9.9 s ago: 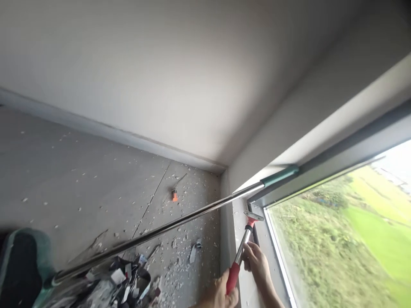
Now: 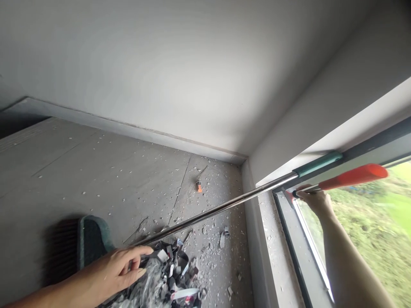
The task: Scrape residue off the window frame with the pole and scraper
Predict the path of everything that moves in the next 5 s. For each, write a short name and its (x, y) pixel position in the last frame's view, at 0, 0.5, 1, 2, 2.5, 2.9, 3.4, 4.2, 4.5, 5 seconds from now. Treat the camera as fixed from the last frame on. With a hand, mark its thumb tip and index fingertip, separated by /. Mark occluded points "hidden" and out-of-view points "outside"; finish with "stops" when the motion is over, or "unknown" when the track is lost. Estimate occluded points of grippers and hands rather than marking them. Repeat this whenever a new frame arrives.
red-handled metal scraper: (324, 186) (323, 181) (321, 177) (325, 184) (319, 176) (318, 177) (316, 179) (310, 182) (316, 184) (312, 184)

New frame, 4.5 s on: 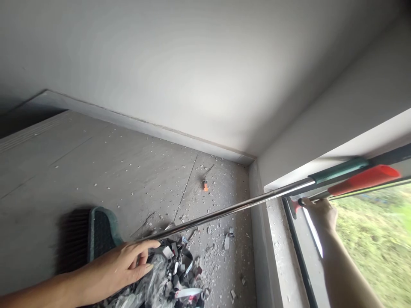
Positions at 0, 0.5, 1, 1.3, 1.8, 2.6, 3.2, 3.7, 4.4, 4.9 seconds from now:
red-handled metal scraper: (332, 192) (328, 191) (327, 190) (321, 188) (321, 188) (322, 190) (340, 202) (334, 186) (333, 189) (329, 186)

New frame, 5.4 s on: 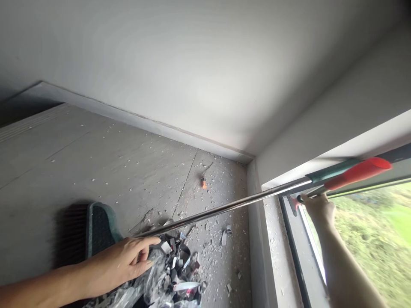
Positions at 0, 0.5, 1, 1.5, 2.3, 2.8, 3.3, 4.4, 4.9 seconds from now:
red-handled metal scraper: (328, 187) (331, 202) (344, 199) (348, 210) (334, 208) (317, 204) (267, 244) (276, 252) (276, 246)
left hand: (156, 258)/(161, 243) (156, 258)/(161, 244) (156, 259)/(161, 245) (155, 259)/(161, 245) (158, 257)/(163, 245) (155, 260)/(162, 247) (194, 273)/(193, 263) (281, 271)/(283, 256) (278, 266)/(278, 250)
right hand: (302, 195)/(309, 197) (303, 203)/(308, 209) (311, 191)/(314, 196) (310, 196)/(310, 201) (309, 210)/(311, 211) (302, 208)/(305, 214) (282, 242)/(277, 238) (288, 246)/(282, 241) (284, 239)/(280, 235)

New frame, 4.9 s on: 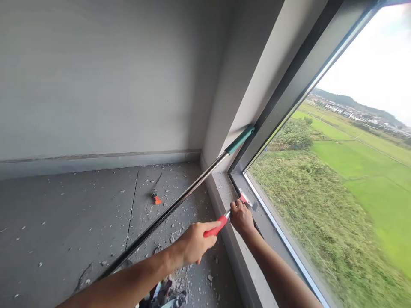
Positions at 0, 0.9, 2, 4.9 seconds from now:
red-handled metal scraper: (224, 220) (236, 232) (219, 219) (306, 307)
left hand: (216, 238)/(220, 223) (228, 272)/(240, 260) (207, 223)/(209, 215) outside
right hand: (234, 210)/(232, 208) (243, 218)/(239, 216) (235, 208)/(233, 208) (302, 300)/(287, 282)

